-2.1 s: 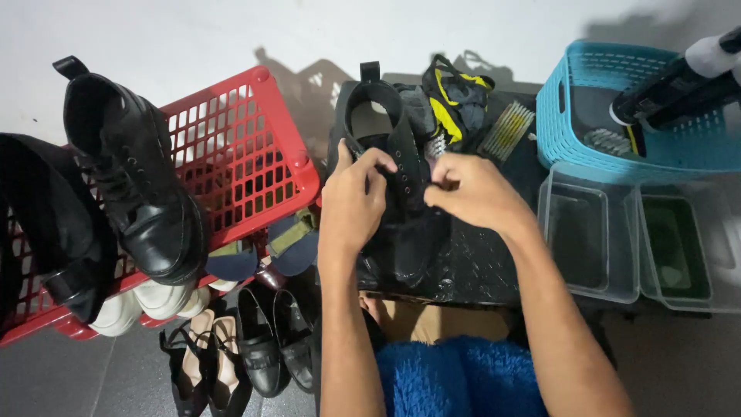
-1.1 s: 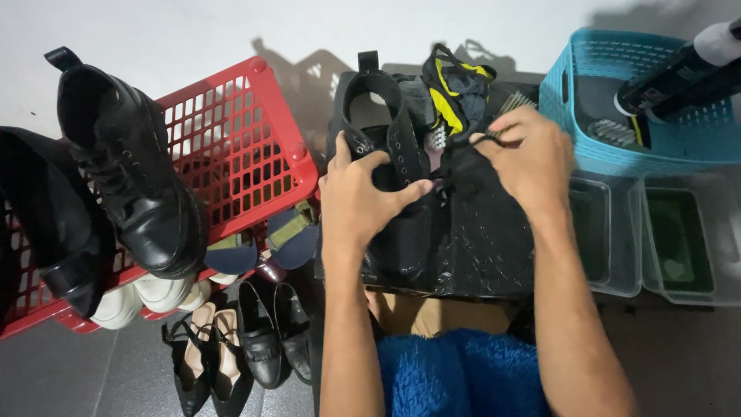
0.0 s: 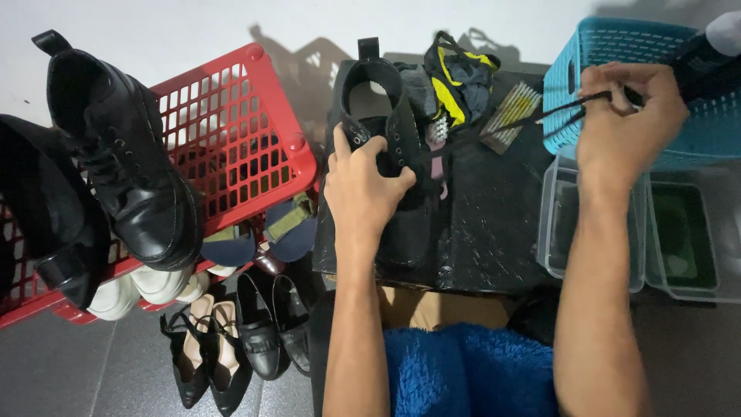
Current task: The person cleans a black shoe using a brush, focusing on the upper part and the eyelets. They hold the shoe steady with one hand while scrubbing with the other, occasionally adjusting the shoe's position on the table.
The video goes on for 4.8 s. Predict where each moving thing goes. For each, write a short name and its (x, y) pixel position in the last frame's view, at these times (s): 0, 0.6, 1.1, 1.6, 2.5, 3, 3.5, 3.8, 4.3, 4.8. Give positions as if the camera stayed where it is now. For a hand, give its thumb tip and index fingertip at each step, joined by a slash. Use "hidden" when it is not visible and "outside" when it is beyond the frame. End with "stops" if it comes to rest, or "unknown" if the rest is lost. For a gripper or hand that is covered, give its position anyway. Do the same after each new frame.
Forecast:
black shoelace: (515, 123) (462, 163) (446, 190) (453, 173) (469, 160) (426, 188) (434, 180) (442, 179) (463, 148) (442, 171)
left hand: (405, 177)/(383, 147) (399, 145)/(389, 146) (416, 175)/(386, 149) (406, 193)/(391, 143) (413, 212)/(390, 142) (382, 180)/(398, 174) (389, 207)/(392, 198) (375, 189)/(382, 180) (407, 225)/(404, 205) (394, 198)/(386, 193)
right hand: (590, 68)/(609, 69) (484, 167)/(505, 128) (458, 199)/(452, 196) (467, 182)/(458, 161) (496, 156)/(497, 145) (425, 195)/(428, 172) (440, 179)/(442, 177) (457, 174)/(455, 179) (485, 124)/(476, 126) (444, 169)/(431, 147)

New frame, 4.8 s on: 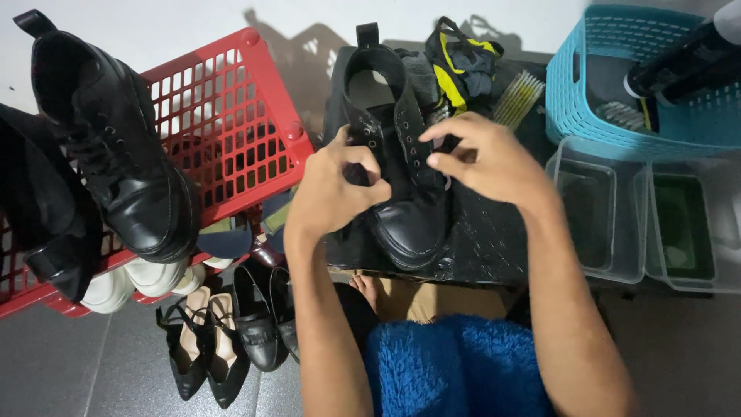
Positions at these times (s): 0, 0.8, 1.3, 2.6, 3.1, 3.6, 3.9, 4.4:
black shoelace: (435, 160) (436, 175) (479, 148) (468, 156) hidden hidden hidden hidden
left hand: (386, 187)/(378, 183) (402, 186)/(392, 181) (410, 192)/(394, 185) (393, 210)/(392, 171) (386, 196)/(391, 185) (382, 205)/(385, 194) (375, 201)/(374, 196) (363, 161)/(363, 138)
right hand: (437, 157)/(425, 135) (449, 171)/(446, 181) (557, 74)/(546, 79) (469, 119)/(461, 115) (408, 168)/(384, 144) (396, 164)/(413, 146) (411, 162)/(425, 141) (406, 165)/(415, 140)

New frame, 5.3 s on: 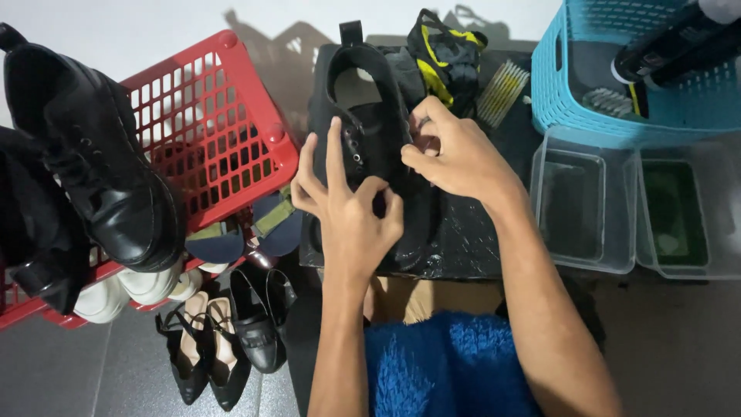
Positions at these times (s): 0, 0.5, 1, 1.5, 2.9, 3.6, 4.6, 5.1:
left hand: (390, 199)/(384, 194) (399, 188)/(398, 165) (397, 181)/(406, 173) (393, 189)/(397, 190) (393, 181)/(397, 180) (390, 183)/(379, 166) (382, 195)/(384, 196) (392, 193)/(389, 180)
right hand: (409, 157)/(416, 137) (394, 153)/(414, 137) (393, 151)/(415, 139) (393, 162)/(419, 152) (392, 154)/(421, 177) (395, 155)/(422, 178) (391, 157)/(420, 179) (389, 155)/(419, 178)

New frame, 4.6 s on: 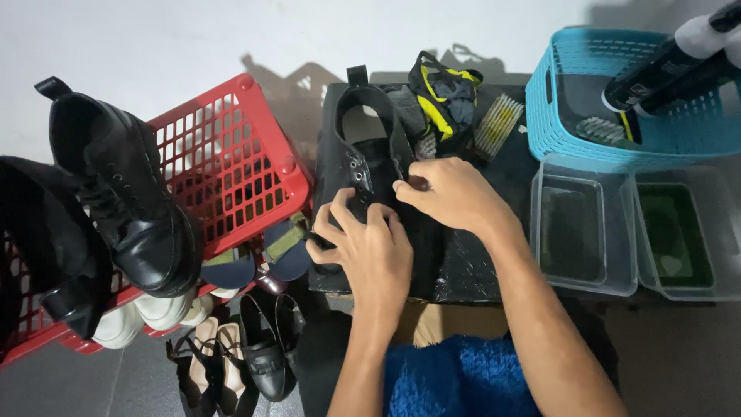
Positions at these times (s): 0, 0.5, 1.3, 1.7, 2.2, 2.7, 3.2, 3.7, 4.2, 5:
left hand: (388, 219)/(389, 220) (397, 217)/(394, 205) (387, 214)/(391, 217) (401, 216)/(391, 209) (401, 217)/(397, 208) (396, 215)/(390, 210) (400, 212)/(393, 210) (387, 228)/(393, 216) (398, 217)/(403, 198) (401, 216)/(406, 207)
right hand: (395, 184)/(424, 204) (393, 182)/(422, 202) (383, 194)/(415, 206) (393, 193)/(413, 199) (387, 188)/(416, 200) (388, 181)/(414, 200) (386, 183)/(413, 203) (394, 185)/(414, 204) (398, 181)/(410, 192) (406, 184)/(412, 199)

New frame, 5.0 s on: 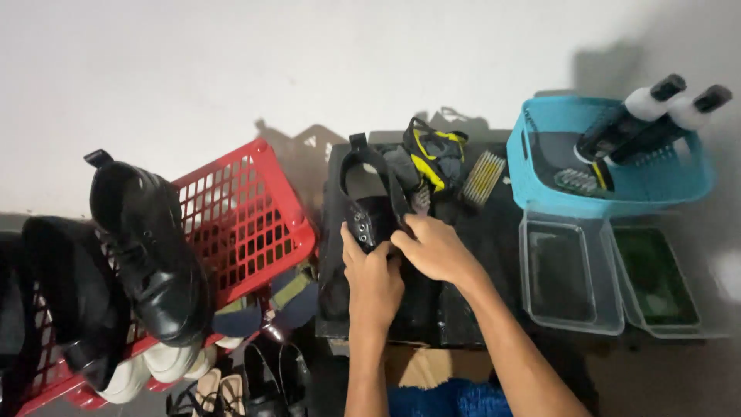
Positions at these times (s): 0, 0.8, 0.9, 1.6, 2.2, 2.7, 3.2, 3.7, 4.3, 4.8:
left hand: (395, 258)/(400, 250) (403, 263)/(388, 253) (401, 265)/(387, 254) (398, 265)/(388, 257) (397, 266)/(387, 261) (396, 263)/(387, 270) (393, 267)/(385, 245) (386, 263)/(387, 246) (390, 253)/(382, 246) (397, 264)/(385, 257)

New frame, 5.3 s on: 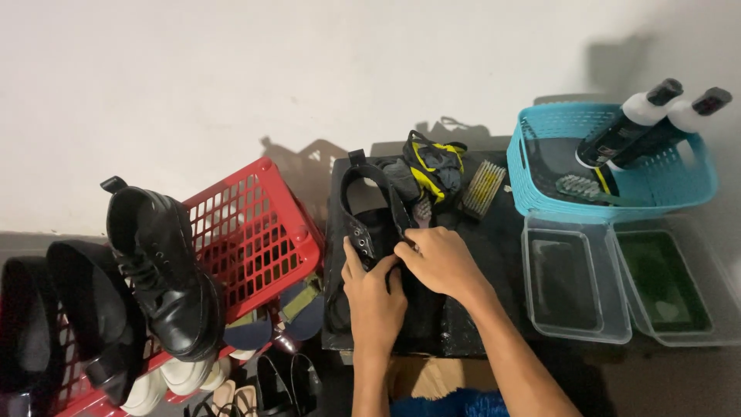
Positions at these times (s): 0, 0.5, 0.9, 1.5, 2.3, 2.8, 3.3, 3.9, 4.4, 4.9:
left hand: (396, 275)/(398, 254) (398, 274)/(393, 264) (403, 277)/(396, 274) (398, 272)/(395, 275) (394, 271)/(399, 256) (393, 270)/(398, 263) (393, 276)/(395, 275) (398, 272)/(403, 262) (403, 279)/(394, 274) (398, 274)/(394, 267)
right hand: (403, 249)/(417, 257) (401, 250)/(417, 261) (404, 249)/(420, 258) (403, 248)/(418, 255) (393, 245)/(422, 272) (398, 250)/(412, 243) (395, 246)/(412, 236) (399, 247)/(414, 235) (406, 253)/(413, 241) (404, 254)/(411, 242)

